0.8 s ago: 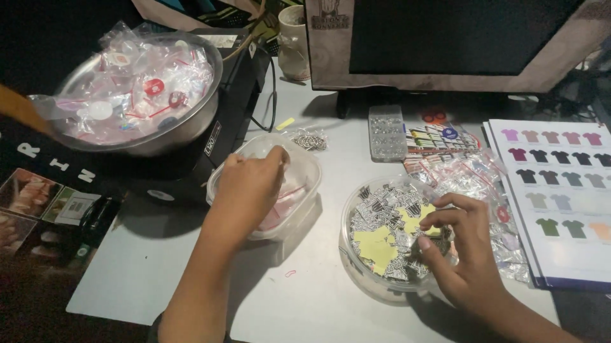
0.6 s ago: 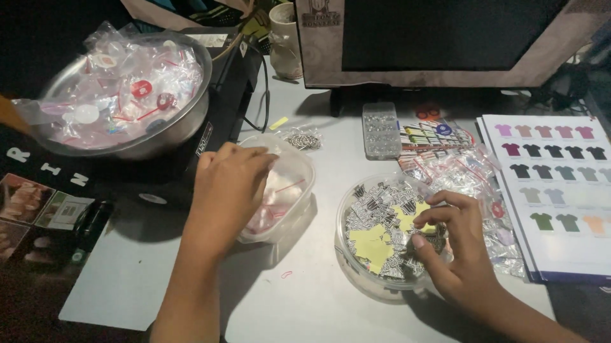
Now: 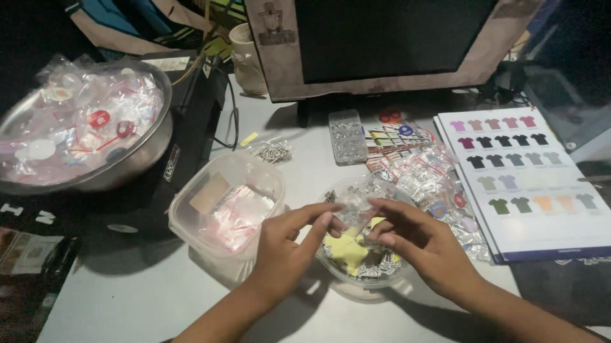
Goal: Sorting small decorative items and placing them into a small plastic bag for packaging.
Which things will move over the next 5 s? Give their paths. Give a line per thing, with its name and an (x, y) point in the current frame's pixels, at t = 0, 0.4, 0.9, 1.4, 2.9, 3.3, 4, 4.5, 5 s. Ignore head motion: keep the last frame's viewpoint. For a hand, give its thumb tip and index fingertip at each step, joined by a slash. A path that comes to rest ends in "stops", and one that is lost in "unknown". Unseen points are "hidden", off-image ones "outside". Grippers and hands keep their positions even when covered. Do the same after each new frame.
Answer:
small clear zip bag: (354, 210) (380, 213) (373, 220) (372, 249) (367, 244) (364, 242) (357, 204) (359, 204) (357, 198)
left hand: (330, 217)/(340, 208) (291, 227)/(276, 201) (363, 246)/(343, 232) (370, 269)/(363, 272) (376, 276)/(365, 229) (368, 243)/(362, 223) (367, 219)/(361, 186) (341, 204)/(345, 202) (336, 203)/(328, 174)
right hand: (380, 238)/(370, 204) (390, 215)/(395, 223) (379, 225)/(384, 234) (368, 261)/(380, 265) (375, 250)/(380, 251) (371, 240)/(379, 243) (369, 207)/(369, 206) (374, 211)/(376, 202) (378, 209)/(367, 198)

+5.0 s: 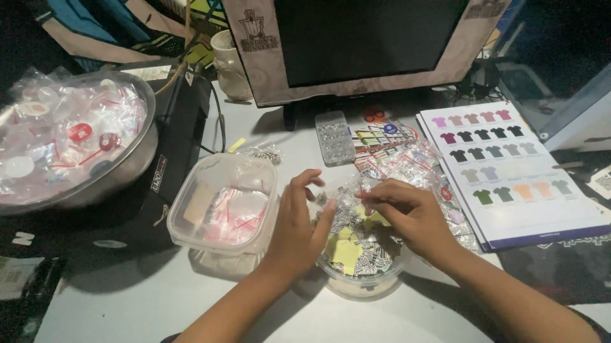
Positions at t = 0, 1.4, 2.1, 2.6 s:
small clear zip bag: (349, 197) (363, 202) (360, 213) (370, 229)
left hand: (329, 203)/(320, 175) (349, 225)/(344, 194) (363, 236)/(355, 203) (379, 244)/(368, 214)
right hand: (370, 206)/(359, 197) (382, 204)/(381, 193) (364, 221)/(364, 203) (361, 231)/(375, 227)

